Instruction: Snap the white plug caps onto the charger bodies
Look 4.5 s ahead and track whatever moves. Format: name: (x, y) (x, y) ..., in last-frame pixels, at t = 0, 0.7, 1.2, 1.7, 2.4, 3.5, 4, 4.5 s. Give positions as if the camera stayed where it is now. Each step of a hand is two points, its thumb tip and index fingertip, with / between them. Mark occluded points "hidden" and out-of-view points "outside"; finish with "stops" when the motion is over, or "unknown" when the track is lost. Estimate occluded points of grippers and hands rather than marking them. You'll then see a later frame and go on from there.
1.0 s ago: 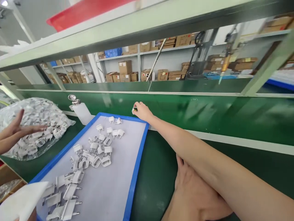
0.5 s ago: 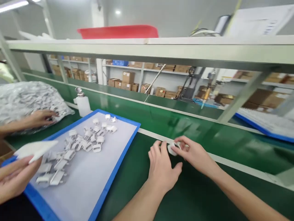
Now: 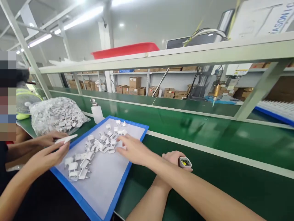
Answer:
white charger body: (185, 163) (186, 168) (186, 170) (187, 171) (189, 173) (195, 179) (194, 177) (193, 177)
white plug cap: hidden hidden hidden (168, 157) (206, 181) (198, 174) stops
left hand: (188, 164)/(186, 158) (160, 148)/(157, 145) (193, 173)/(189, 167) unknown
right hand: (119, 149)/(119, 145) (111, 158)/(112, 148) (109, 158)/(108, 158) (165, 162)/(157, 152) (201, 174)/(199, 176) (195, 175)/(198, 179) (194, 172)/(197, 178) (192, 173)/(192, 171)

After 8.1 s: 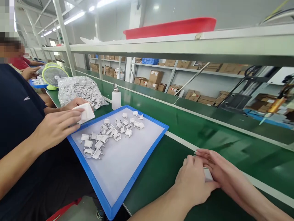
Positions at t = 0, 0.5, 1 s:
left hand: (228, 187)/(219, 172) (75, 128)/(87, 139) unknown

